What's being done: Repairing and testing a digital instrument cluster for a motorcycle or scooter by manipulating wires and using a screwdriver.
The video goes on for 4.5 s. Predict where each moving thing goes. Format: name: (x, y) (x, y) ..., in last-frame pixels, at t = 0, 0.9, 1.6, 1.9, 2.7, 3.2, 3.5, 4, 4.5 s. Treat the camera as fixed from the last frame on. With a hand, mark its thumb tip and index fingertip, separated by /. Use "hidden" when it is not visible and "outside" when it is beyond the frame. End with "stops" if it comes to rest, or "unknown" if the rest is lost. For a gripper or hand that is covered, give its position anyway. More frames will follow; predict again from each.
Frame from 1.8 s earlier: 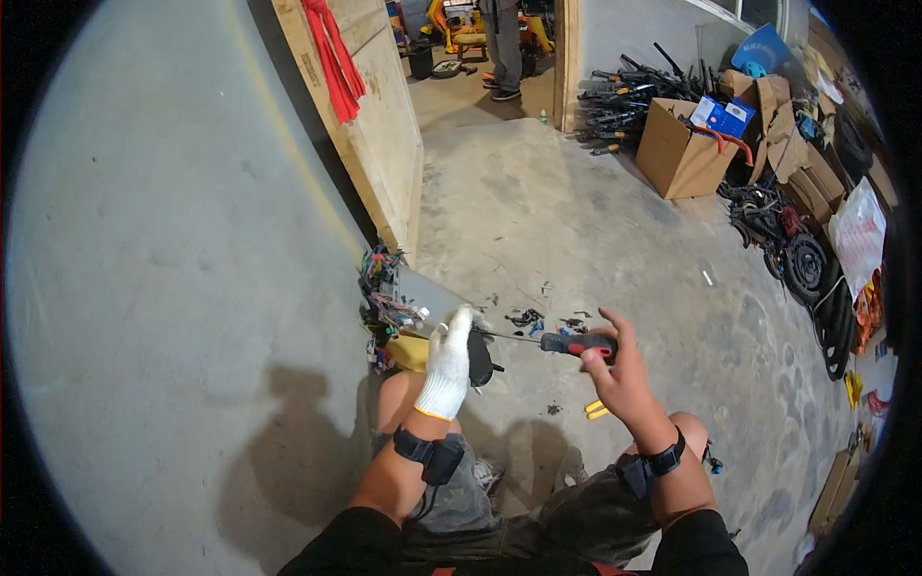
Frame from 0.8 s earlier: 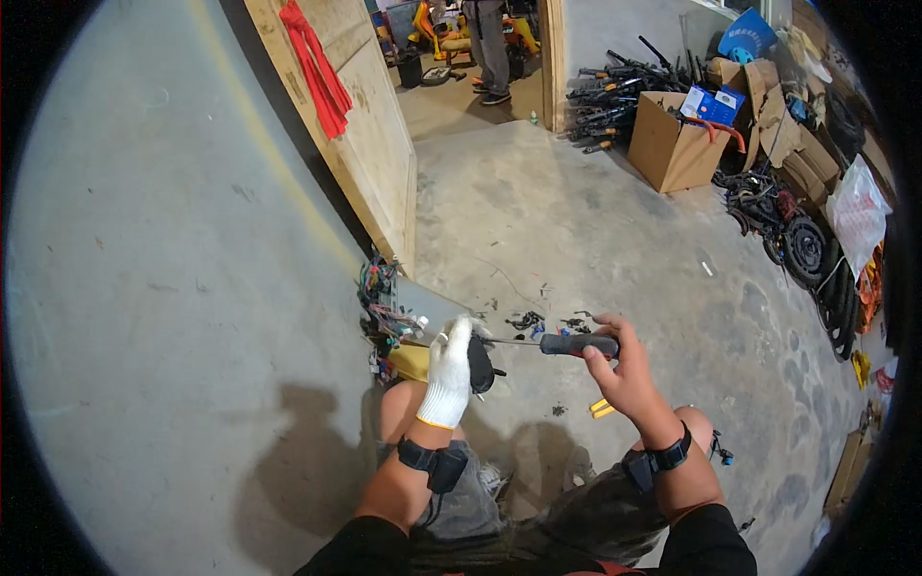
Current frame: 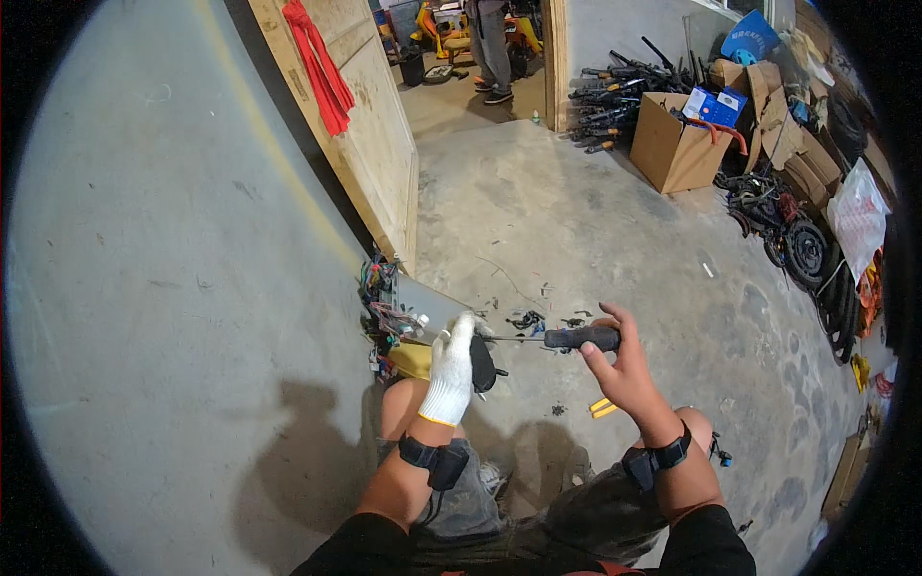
red and black screwdriver: (563, 338) (558, 342) (565, 344) (567, 346) (575, 347) (621, 346) (573, 363) (561, 363) (557, 363)
digital instrument cluster: (473, 360) (469, 363) (475, 362) (476, 362) (491, 371) (494, 367) (512, 367) (528, 359) (527, 360)
dark oval cluster cover: (483, 364) (479, 367) (485, 366) (486, 365) (498, 375) (500, 369) (517, 372) (533, 370) (533, 371)
left hand: (465, 318)/(481, 327) (458, 318)/(474, 329) (462, 315)/(481, 327) (463, 314)/(482, 325) (492, 328)/(495, 328) (495, 334)/(496, 324) (518, 340)/(513, 322) (541, 337)/(533, 317) (536, 335)/(531, 321)
right hand: (588, 345)/(602, 310) (579, 349)/(596, 309) (588, 354)/(601, 317) (590, 358)/(601, 332) (598, 354)/(615, 335) (650, 321)/(660, 316) (552, 364)/(561, 346) (537, 359)/(544, 351) (537, 361)/(544, 361)

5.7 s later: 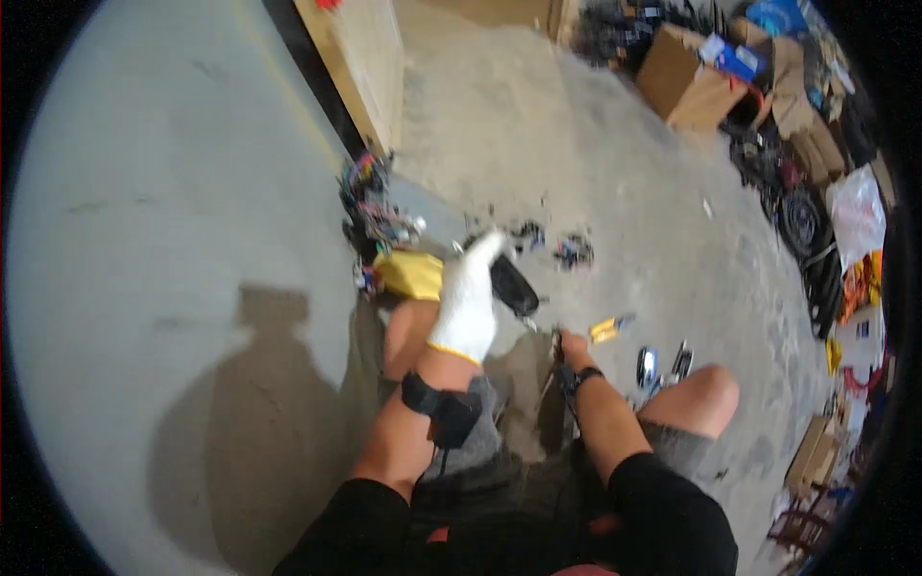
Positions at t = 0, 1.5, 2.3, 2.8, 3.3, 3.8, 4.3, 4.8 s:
red and black screwdriver: (556, 360) (674, 237) (651, 259) (650, 253) (647, 255) (646, 253) (646, 253) (635, 253)
digital instrument cluster: (506, 285) (547, 287) (546, 293) (549, 290) (547, 292) (549, 291) (545, 290) (538, 272)
dark oval cluster cover: (511, 287) (551, 286) (552, 294) (553, 292) (552, 292) (553, 291) (552, 290) (545, 304)
left hand: (536, 229)/(538, 230) (502, 206)/(560, 229) (512, 211)/(562, 240) (513, 208)/(564, 235) (509, 210)/(562, 237) (509, 208)/(568, 235) (510, 205)/(564, 234) (568, 238)/(553, 242)
right hand: (591, 329)/(585, 339) (714, 227)/(714, 225) (684, 253)/(695, 246) (688, 244)/(692, 241) (686, 242)/(687, 241) (687, 241)/(687, 238) (688, 244)/(690, 241) (687, 251)/(673, 249)

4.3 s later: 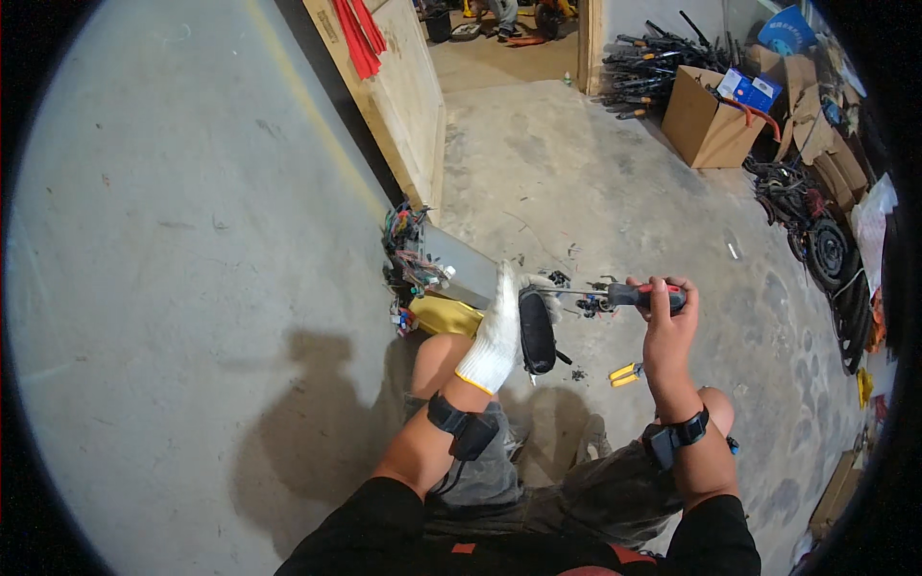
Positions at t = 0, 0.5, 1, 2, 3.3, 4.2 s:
dark oval cluster cover: (537, 333) (531, 344) stops
left hand: (498, 260)/(547, 283) (548, 286)/(537, 290) (544, 306)/(537, 291) stops
right hand: (660, 281)/(664, 278) (658, 287)/(649, 288) (639, 309)/(647, 295) (645, 301)/(648, 282) (646, 302)/(659, 272) (656, 288)/(652, 278)

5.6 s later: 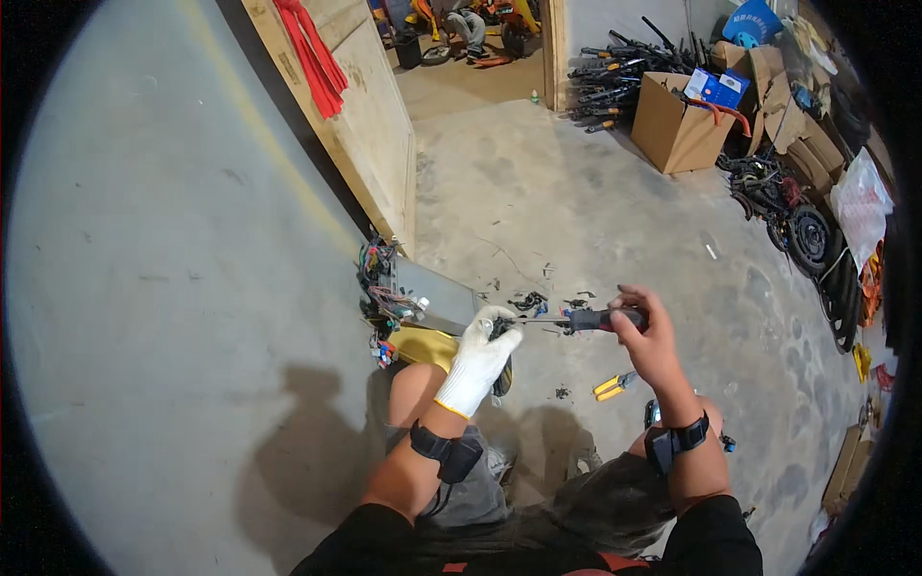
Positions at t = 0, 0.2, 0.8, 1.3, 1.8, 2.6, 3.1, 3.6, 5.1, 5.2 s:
red and black screwdriver: (586, 320) (585, 322) (587, 317) (588, 319) (597, 316) (590, 389) (571, 390) (552, 369) (567, 444) (575, 438)
digital instrument cluster: (498, 346) (498, 347) (500, 346) (499, 347) (505, 350) (537, 345) (511, 346) (509, 321) (474, 294) (481, 289)
dark oval cluster cover: (503, 376) (502, 376) (505, 374) (504, 376) (510, 371) hidden hidden hidden (481, 289) (487, 284)
left hand: (519, 334)/(514, 321) (517, 333)/(513, 322) (520, 334)/(514, 317) (518, 334)/(511, 321) (524, 331)/(520, 322) (546, 346)/(545, 329) (518, 347)/(521, 318) (520, 325)/(521, 295) (434, 230)/(458, 235) (441, 223)/(466, 230)
right hand: (614, 318)/(619, 292) (611, 321)/(614, 298) (618, 309)/(621, 291) (617, 312)/(622, 288) (626, 318)/(635, 296) (558, 341)/(554, 341) (534, 332)/(533, 333) (536, 310)/(525, 309) (563, 404)/(559, 410) (571, 399)/(567, 404)

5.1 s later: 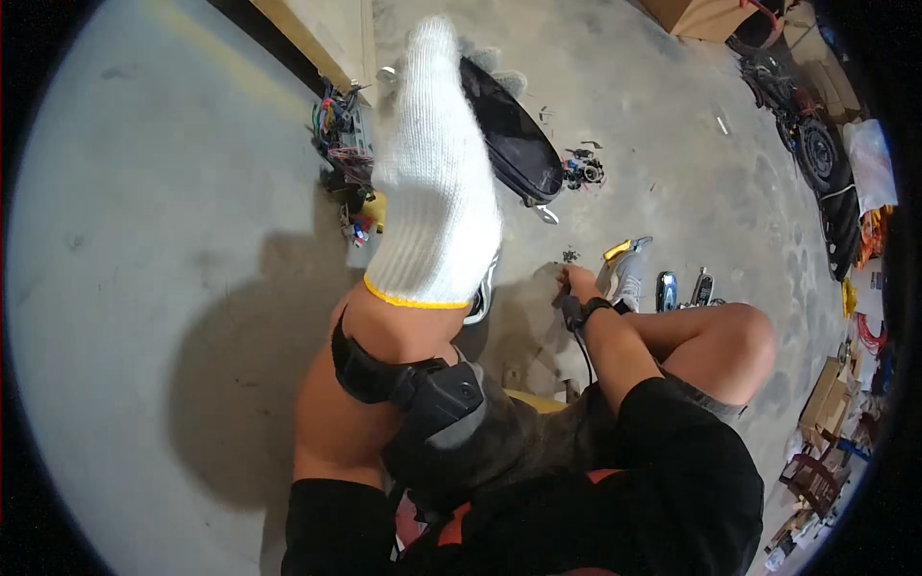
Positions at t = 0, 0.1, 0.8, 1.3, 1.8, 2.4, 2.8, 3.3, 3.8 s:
red and black screwdriver: (572, 311) (581, 306) (658, 106) (756, 136) (734, 129) (730, 132) (740, 149) (743, 159) (745, 156)
digital instrument cluster: (501, 141) (511, 132) (608, 80) (726, 105) (702, 108) (700, 114) (715, 138) (719, 148) (665, 132)
dark oval cluster cover: (511, 132) (524, 116) (642, 53) (778, 105) (745, 100) (734, 100) (740, 126) (744, 138) (733, 113)
left hand: (425, 38)/(465, 47) (437, 28)/(478, 40) outside/(584, 20) (681, 16)/(718, 38) (660, 24)/(690, 42) (666, 31)/(689, 45) (693, 48)/(708, 69) (700, 54)/(714, 79) (606, 11)/(604, 48)
right hand: (565, 265)/(562, 272) (575, 260)/(571, 266) (623, 131)/(616, 62) (731, 158)/(753, 118) (702, 158)/(720, 120) (699, 165)/(709, 119) (711, 188)/(705, 120) (711, 194)/(704, 125) (711, 170)/(713, 115)

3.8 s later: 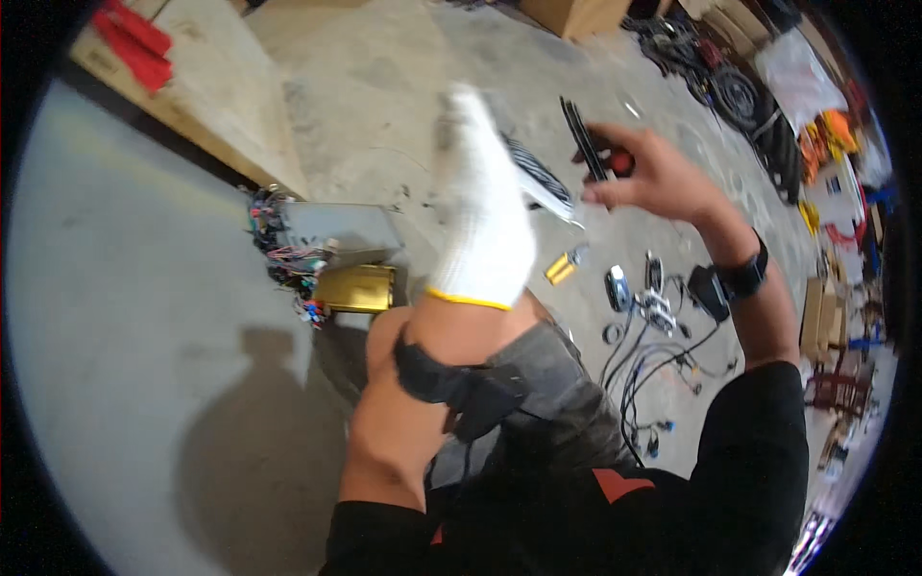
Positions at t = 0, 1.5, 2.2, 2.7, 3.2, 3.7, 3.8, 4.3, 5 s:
red and black screwdriver: (621, 164) hidden (613, 232) (619, 235) (627, 262) (658, 261) (673, 275) (710, 293) (701, 283)
digital instrument cluster: (533, 177) (429, 201) (557, 210) (571, 212) (574, 210) (633, 183) (661, 176) (695, 206) (686, 193)
dark oval cluster cover: (583, 141) (608, 283) (613, 298) stops
left hand: (447, 94)/(468, 114) (368, 119)/(410, 107) (496, 118)/(544, 127) (518, 119)/(567, 132) (524, 108)/(571, 127) (657, 151)/(640, 132) (690, 191)/(657, 167) (716, 239)/(663, 231) (703, 221)/(662, 227)
right hand: (586, 194)/(584, 136) (602, 301)/(621, 292) (594, 243)/(574, 216) (607, 239)/(594, 225) (594, 243)/(586, 228) (657, 230)/(633, 217) (682, 227)/(657, 217) (710, 248)/(696, 244) (699, 235)/(683, 229)

